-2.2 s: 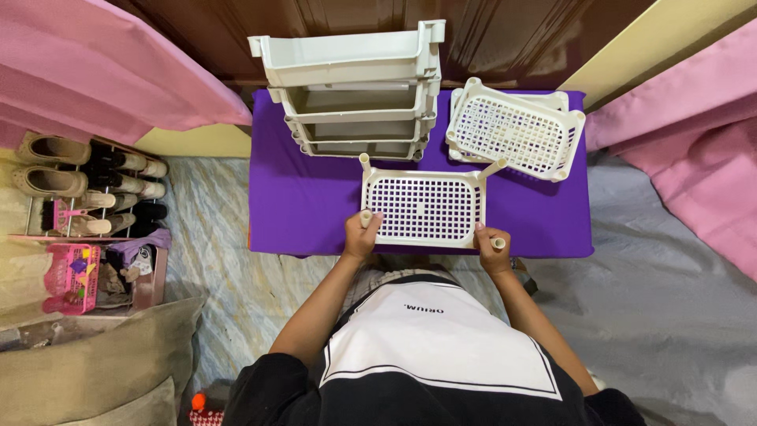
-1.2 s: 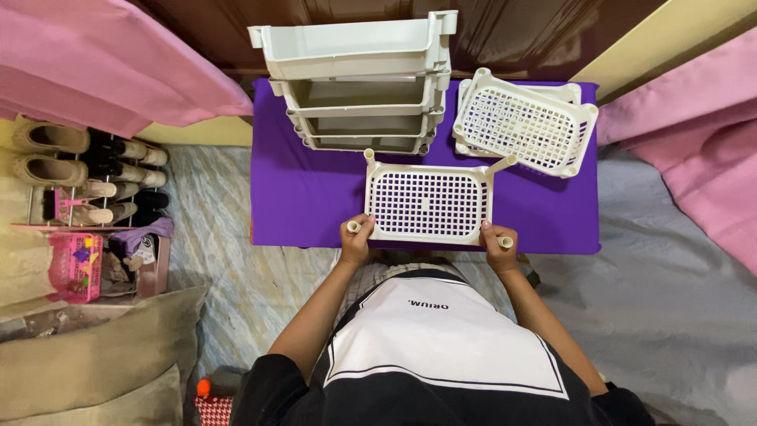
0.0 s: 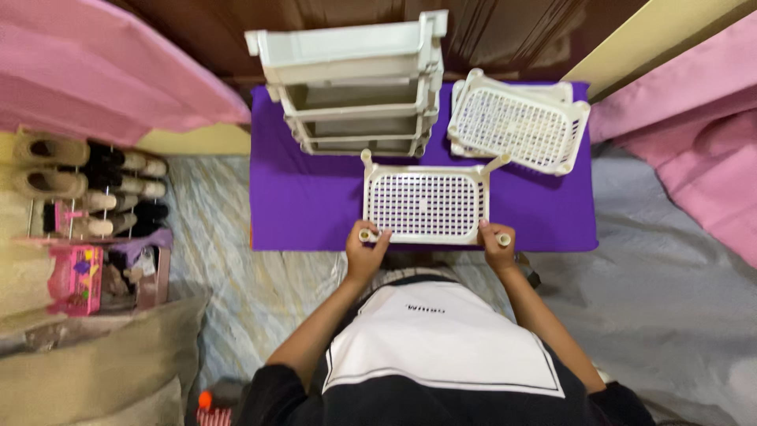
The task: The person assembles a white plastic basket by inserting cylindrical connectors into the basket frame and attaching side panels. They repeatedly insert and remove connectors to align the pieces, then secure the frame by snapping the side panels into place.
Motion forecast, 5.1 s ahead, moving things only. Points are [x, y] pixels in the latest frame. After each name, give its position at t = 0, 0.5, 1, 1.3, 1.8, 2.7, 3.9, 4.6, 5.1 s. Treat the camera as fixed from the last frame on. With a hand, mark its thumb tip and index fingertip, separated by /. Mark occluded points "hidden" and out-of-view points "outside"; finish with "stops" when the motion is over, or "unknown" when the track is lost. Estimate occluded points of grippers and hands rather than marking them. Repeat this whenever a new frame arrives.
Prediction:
right hand: [484, 222]/[483, 244] [483, 223]/[483, 246] [486, 226]/[486, 248] [485, 225]/[485, 247] [483, 223]/[483, 246] [482, 222]/[482, 245] [482, 223]/[481, 246] [487, 223]/[488, 239] [473, 237]/[491, 252]

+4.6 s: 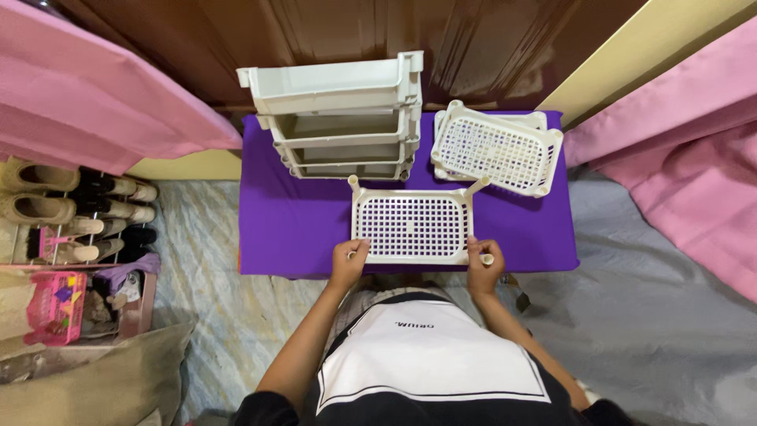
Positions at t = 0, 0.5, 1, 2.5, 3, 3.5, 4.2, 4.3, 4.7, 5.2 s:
white lattice basket with corner posts: [410, 227] [412, 227] [415, 228] [418, 232] [417, 232] [426, 229] [426, 239] stops
white lattice basket tray: [496, 149] [496, 149] [496, 149] [496, 149] [496, 149] [496, 149] [500, 155] [500, 156] [504, 155] [541, 131]
left hand: [367, 242]/[364, 258] [371, 242]/[361, 260] [373, 242]/[367, 259] [375, 175]/[368, 187] [384, 178]/[375, 186] [417, 190]/[404, 177] [473, 145]/[461, 135] [459, 144]/[441, 136] [465, 153]/[454, 150] [485, 140]/[461, 124]
right hand: [473, 240]/[475, 255] [460, 254]/[478, 268] [496, 250]/[486, 234] [470, 178]/[476, 197] [474, 175]/[478, 189] [497, 179]/[494, 191] [554, 158]/[566, 155] [554, 163]/[577, 163] [559, 176]/[555, 175] [613, 172]/[602, 166]

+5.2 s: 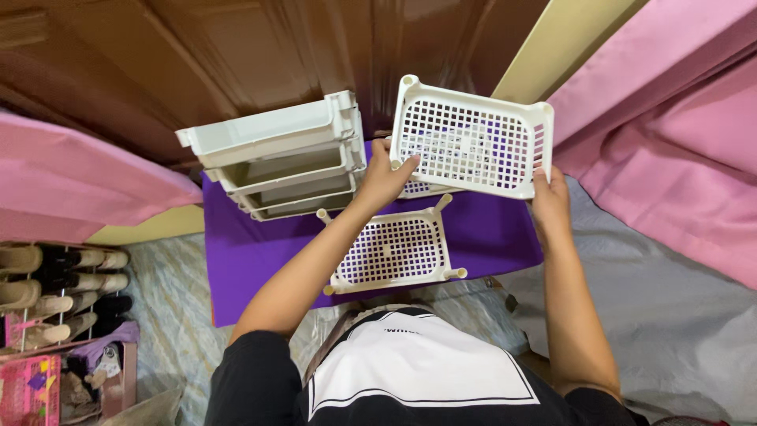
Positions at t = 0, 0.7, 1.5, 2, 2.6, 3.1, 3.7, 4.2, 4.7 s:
white lattice basket with corner posts: [388, 251] [388, 251] [388, 251] [388, 251] [388, 251] [388, 251] [388, 252] [387, 249] [439, 232]
white lattice basket tray: [471, 140] [357, 186] [382, 225] [388, 232] [390, 235] [390, 234] [385, 235] [381, 232] [374, 229]
left hand: [416, 157]/[393, 145] [269, 216]/[279, 198] [314, 246]/[320, 241] [324, 252]/[331, 248] [330, 253]/[335, 248] [330, 252]/[336, 246] [328, 254]/[310, 229] [313, 243]/[308, 235] [347, 259]/[323, 235]
right hand: [539, 168]/[530, 164] [451, 199]/[454, 187] [452, 213]/[457, 221] [452, 221]/[457, 225] [456, 227]/[459, 233] [453, 222]/[456, 226] [462, 264]/[454, 244] [459, 271]/[453, 262] [461, 280]/[460, 274]

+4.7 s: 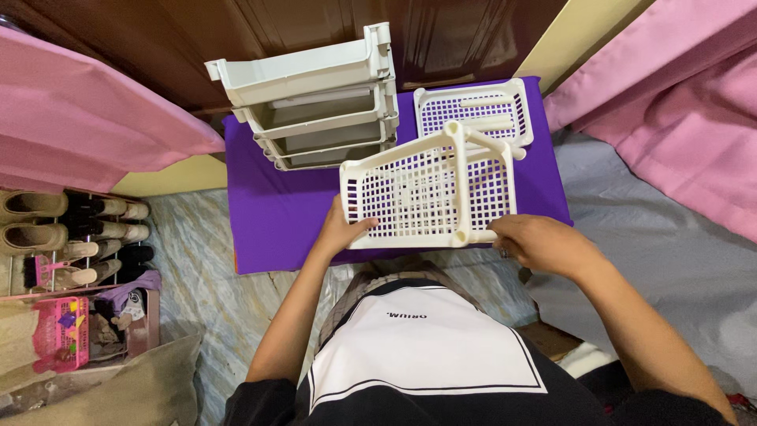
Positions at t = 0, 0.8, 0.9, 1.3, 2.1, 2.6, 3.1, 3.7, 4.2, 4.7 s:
white lattice basket with corner posts: [475, 196] [457, 193] [453, 193] [452, 186] [439, 190] [442, 189] [445, 189] [438, 187] [444, 191] [444, 188]
white lattice basket tray: [405, 192] [385, 194] [381, 193] [379, 192] [369, 200] [371, 196] [376, 196] stops
left hand: [376, 221]/[352, 195] [386, 218]/[377, 199] [391, 222]/[386, 202] [353, 203]/[375, 202] [352, 185]/[340, 160] [360, 181]/[353, 158] [354, 177]/[384, 175] [363, 177]/[381, 175] [370, 181]/[387, 179] [370, 180]/[382, 176]
right hand: [500, 245]/[499, 239] [452, 245]/[446, 230] [444, 244]/[439, 232] [429, 239]/[425, 223] [393, 250]/[416, 237] [392, 245]/[415, 237] [390, 225]/[411, 238] [389, 230]/[406, 233] [398, 224]/[423, 245] [394, 220]/[419, 239]

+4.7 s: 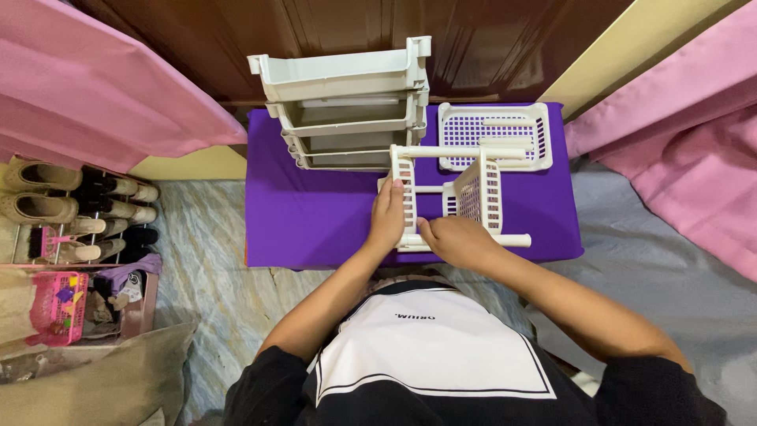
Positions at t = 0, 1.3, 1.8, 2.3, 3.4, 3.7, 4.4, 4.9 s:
white lattice basket with corner posts: [477, 196] [480, 244] [494, 244] [480, 236] [497, 245] [498, 244] [541, 238] [547, 240]
white lattice basket tray: [402, 198] [404, 232] [410, 230] [408, 221] [420, 231] [425, 230] [445, 219] [462, 196]
left hand: [397, 183]/[408, 180] [404, 145]/[433, 169] [393, 157]/[411, 154] [414, 201]/[406, 207] [427, 212]/[418, 213] [433, 212]/[427, 219] [452, 204]/[445, 209] [450, 231]/[441, 232]
right hand: [419, 224]/[440, 245] [426, 174]/[444, 194] [432, 168]/[451, 192] [438, 167]/[457, 189] [442, 169]/[459, 197] [445, 176]/[467, 205] [529, 130]/[528, 140] [544, 171]/[552, 165]

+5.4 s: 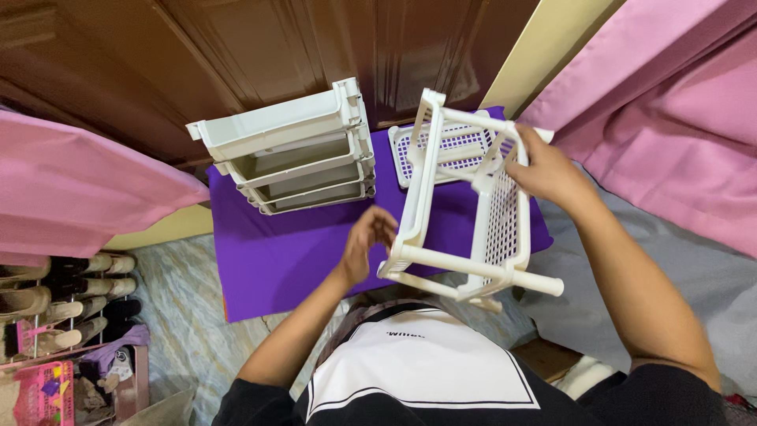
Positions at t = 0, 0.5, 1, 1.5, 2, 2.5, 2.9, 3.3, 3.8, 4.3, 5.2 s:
white lattice basket with corner posts: [502, 219] [503, 209] [481, 221] [453, 235] [413, 201] [397, 211] [396, 214] [398, 214] [400, 213] stops
white lattice basket tray: [416, 189] [412, 202] [396, 212] [370, 204] [334, 234] [332, 244] [329, 239] [330, 236] [334, 233] stops
left hand: [360, 235]/[393, 225] [441, 154]/[417, 155] [417, 197]/[399, 202] [390, 255]/[380, 260] [355, 301]/[351, 278] [324, 249]/[332, 255] [321, 242]/[324, 251] [323, 236]/[328, 246] [325, 235]/[331, 246] [317, 225]/[340, 230] [323, 223]/[343, 231]
right hand: [510, 168]/[517, 126] [515, 178]/[537, 114] [503, 169]/[517, 152] [433, 220]/[445, 218] [391, 265]/[420, 249] [381, 268]/[403, 252] [389, 270]/[409, 253] [389, 274]/[411, 256] [386, 275]/[405, 256] [372, 281]/[392, 267] [371, 280]/[393, 265]

